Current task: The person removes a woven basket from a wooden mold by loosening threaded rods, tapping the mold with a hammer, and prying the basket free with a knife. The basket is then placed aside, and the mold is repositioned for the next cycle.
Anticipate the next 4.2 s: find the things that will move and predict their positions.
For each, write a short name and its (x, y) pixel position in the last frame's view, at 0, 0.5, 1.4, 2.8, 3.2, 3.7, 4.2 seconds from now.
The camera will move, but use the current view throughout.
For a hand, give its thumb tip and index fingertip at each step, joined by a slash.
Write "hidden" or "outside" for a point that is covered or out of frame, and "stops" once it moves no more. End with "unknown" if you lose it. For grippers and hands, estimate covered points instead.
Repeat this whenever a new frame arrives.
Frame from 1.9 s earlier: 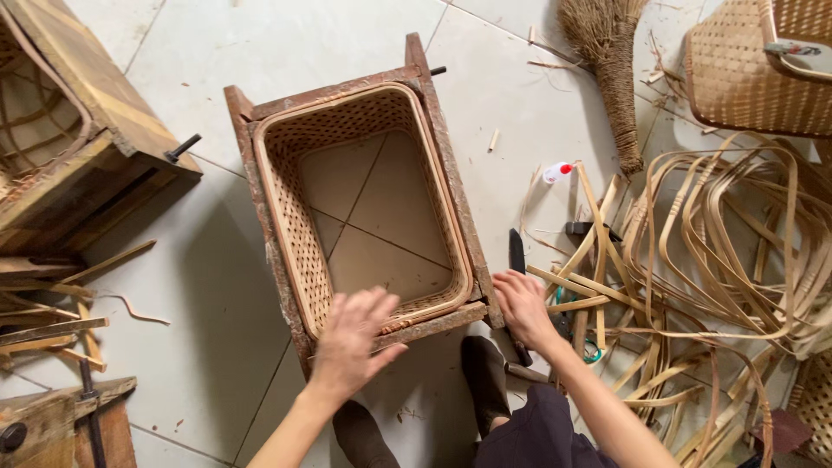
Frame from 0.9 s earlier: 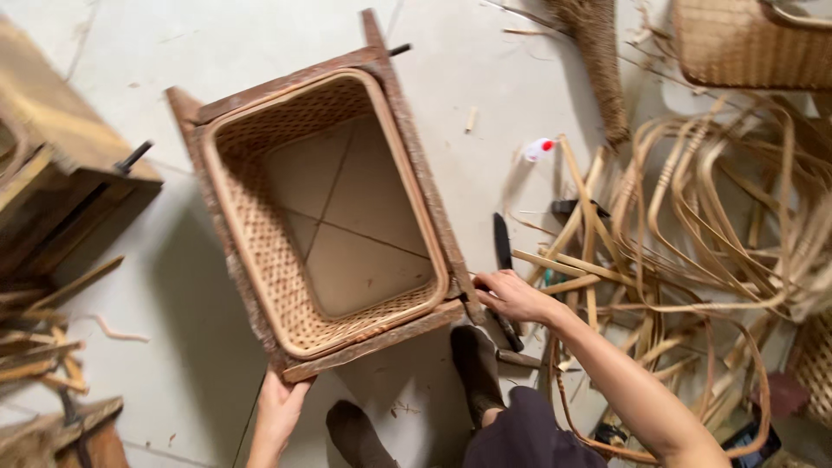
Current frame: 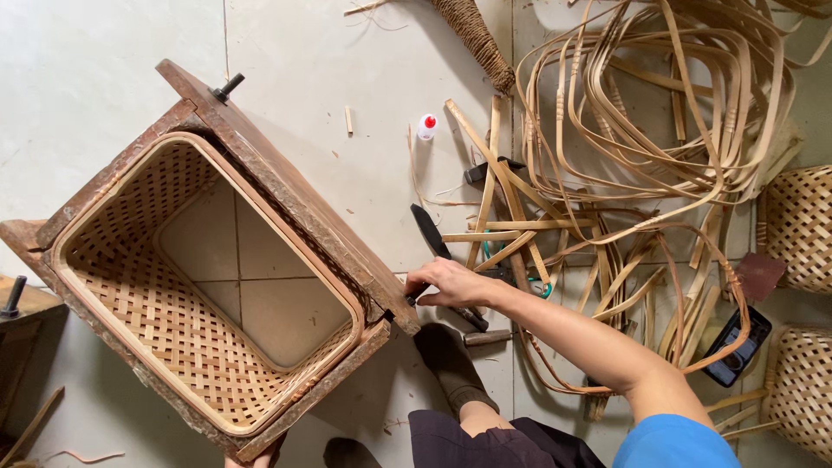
rectangular bottomless woven basket: (208, 281) (208, 281) (208, 281) (208, 281) (208, 281) (208, 281) (212, 263)
worn wooden box mold with threaded rods: (212, 273) (211, 274) (215, 274) (222, 273) (235, 263) (250, 242) (229, 252)
left hand: (273, 435)/(243, 404) (275, 438)/(248, 406) (271, 438)/(239, 407) (285, 436)/(243, 407) (291, 432)/(244, 419) (294, 419)/(244, 404) (228, 359)/(168, 335)
right hand: (419, 307)/(411, 292) (413, 304)/(409, 293) (418, 285)/(401, 278) (408, 327)/(394, 270) (407, 314)/(394, 263) (418, 305)/(403, 257) (343, 262)/(328, 201)

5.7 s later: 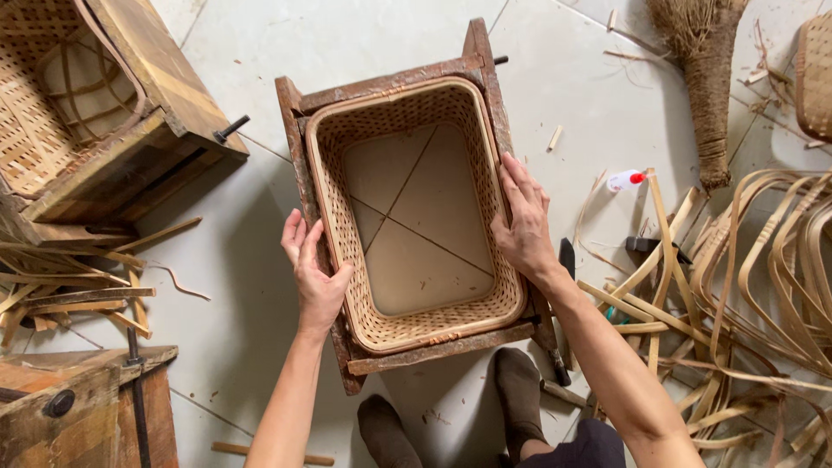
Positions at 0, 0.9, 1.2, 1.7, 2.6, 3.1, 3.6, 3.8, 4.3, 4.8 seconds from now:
rectangular bottomless woven basket: (416, 214) (386, 227) (386, 227) (386, 227) (413, 218) stops
worn wooden box mold with threaded rods: (416, 216) (367, 218) (378, 220) (386, 221) (412, 217) stops
black-bladed knife with wooden handle: (567, 263) (567, 263) (567, 263) (567, 263) (567, 263) (567, 263) (567, 263) (567, 263) (568, 317) (577, 309)
left hand: (346, 260)/(324, 218) (343, 379)/(327, 343) (337, 381)/(320, 338) (337, 393)/(312, 346) (341, 255)/(321, 223) (339, 253)/(321, 221) (340, 253)/(319, 221) (341, 252)/(321, 215) (427, 325)/(437, 300) (463, 365)/(459, 321)
right hand: (502, 214)/(503, 161) (553, 332)/(546, 318) (547, 329)/(535, 311) (516, 364)/(530, 308) (507, 233)/(508, 180) (505, 235)/(505, 180) (501, 234)/(506, 180) (541, 246)/(550, 210) (564, 361)/(580, 339) (578, 335)/(583, 326)

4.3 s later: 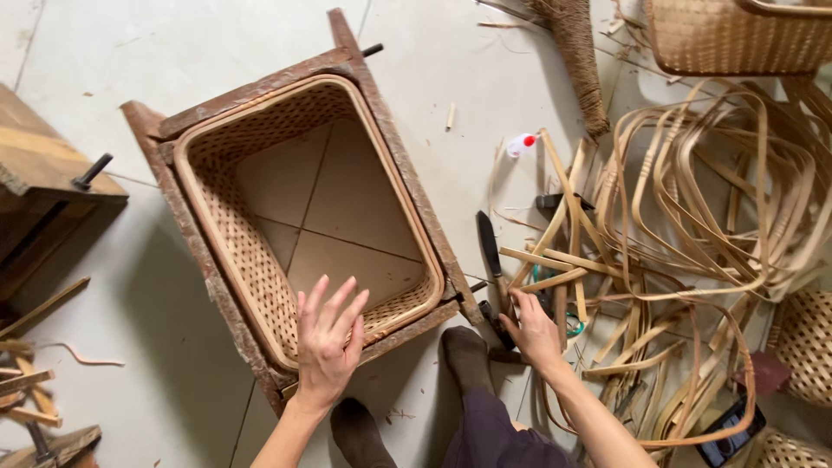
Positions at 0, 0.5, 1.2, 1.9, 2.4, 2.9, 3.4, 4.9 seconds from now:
rectangular bottomless woven basket: (308, 221) (308, 221) (328, 222) (336, 219) (337, 221) (322, 214) (324, 213) (316, 212)
black-bladed knife with wooden handle: (498, 276) (504, 266) (387, 7) outside (342, 12) (420, 34) (471, 166) (473, 242)
left hand: (358, 317)/(361, 290) (402, 347)/(390, 305) (269, 127)/(270, 83) (254, 119)/(271, 94) (255, 97)/(265, 88) (396, 325)/(376, 278) (396, 330)/(388, 318) (416, 317)/(406, 307)
right hand: (502, 317)/(513, 294) (510, 290)/(513, 281) (407, 13)/(397, 8) outside outside (454, 55)/(432, 38) (479, 189)/(476, 163) (467, 310)/(466, 263)

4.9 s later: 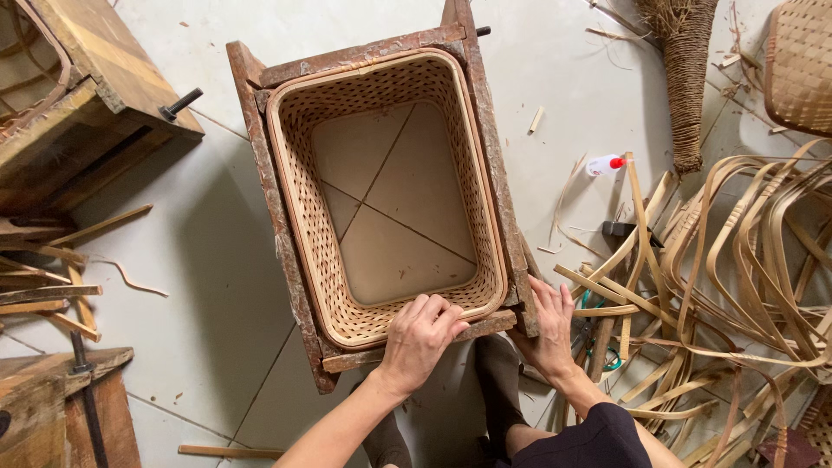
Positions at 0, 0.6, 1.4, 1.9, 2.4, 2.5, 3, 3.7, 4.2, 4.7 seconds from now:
rectangular bottomless woven basket: (386, 198) (389, 194) (398, 183) (404, 173) (406, 170) (405, 171) (410, 166) (391, 188) (385, 193) (386, 192)
black-bladed knife with wooden handle: (530, 260) hidden hidden (571, 173) (529, 195) (515, 189) (512, 158) (578, 111) (521, 247) (521, 247)
left hand: (465, 326)/(456, 314) (467, 324)/(458, 312) (475, 312)/(464, 306) (479, 310)/(462, 303) (481, 309)/(463, 303) (479, 307)/(465, 300) (485, 306)/(468, 298) (466, 310)/(460, 294) (324, 277)/(294, 238) (323, 278)/(295, 239)
right hand: (508, 327)/(520, 280) (515, 324)/(519, 292) (557, 275)/(558, 247) (582, 227)/(589, 214) (565, 240)/(580, 197) (542, 227)/(559, 183) (532, 168)/(540, 147) (644, 153)/(644, 111) (551, 267)/(550, 242) (515, 302)/(527, 254)

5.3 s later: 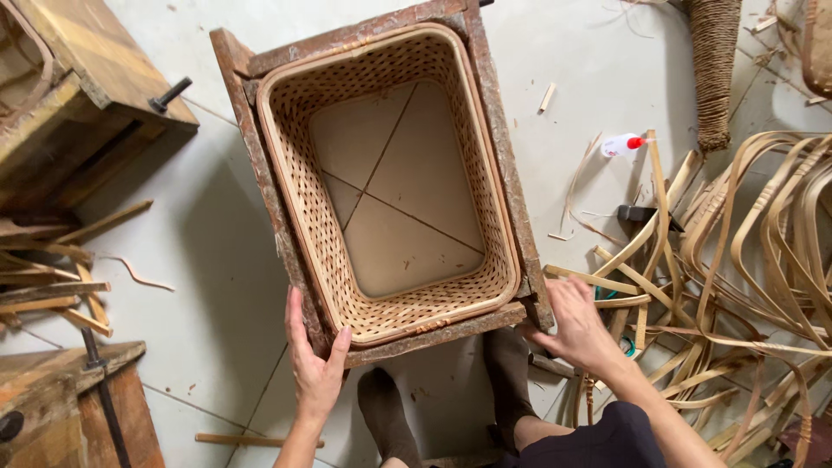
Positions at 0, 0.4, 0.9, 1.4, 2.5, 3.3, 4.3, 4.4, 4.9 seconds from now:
worn wooden box mold with threaded rods: (387, 182) (385, 199) (361, 213) (364, 212) (380, 208) (394, 195) (395, 186) stops
left hand: (347, 329)/(293, 291) (246, 182)/(187, 130) (220, 90)/(222, 99) (220, 95)/(211, 101) (265, 127)/(201, 46) (326, 267)/(292, 214) (362, 363)/(333, 332) (363, 362)/(338, 337) (347, 361)/(293, 313)
right hand: (526, 333)/(543, 268) (537, 165)/(529, 146) (436, 46)/(436, 34) (449, 3)/(441, 5) outside/(428, 13) (503, 224)/(502, 163) (539, 316)/(541, 261) (532, 326)/(537, 273) (526, 329)/(540, 275)

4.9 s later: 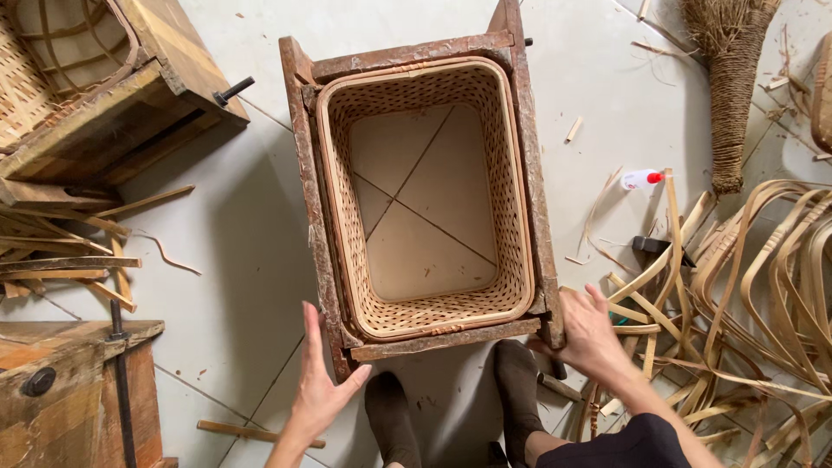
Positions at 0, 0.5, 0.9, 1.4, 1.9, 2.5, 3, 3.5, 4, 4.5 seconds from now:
rectangular bottomless woven basket: (425, 199) (419, 200) (425, 200) (426, 191) (430, 187) stops
wooden mold end board: (446, 339) (446, 339) (446, 339) (446, 339) (454, 365) (460, 370) (466, 380) (468, 381) (459, 366) (457, 379)
left hand: (363, 362)/(315, 310) (362, 299)/(339, 257) (362, 299)/(338, 255) (354, 297)/(327, 246) (359, 293)/(332, 242) (363, 295)/(333, 239) (359, 299)/(319, 228) (360, 298)/(321, 225) (364, 294)/(333, 225) (364, 292)/(333, 224)
right hand: (536, 351)/(553, 299) (520, 268)/(535, 210) (530, 267)/(536, 202) (537, 268)/(544, 199) (493, 373)/(466, 342) (501, 380)/(468, 352) (507, 397)/(476, 374) (508, 396)/(477, 375) (497, 377)/(468, 356) (496, 394)/(465, 366)

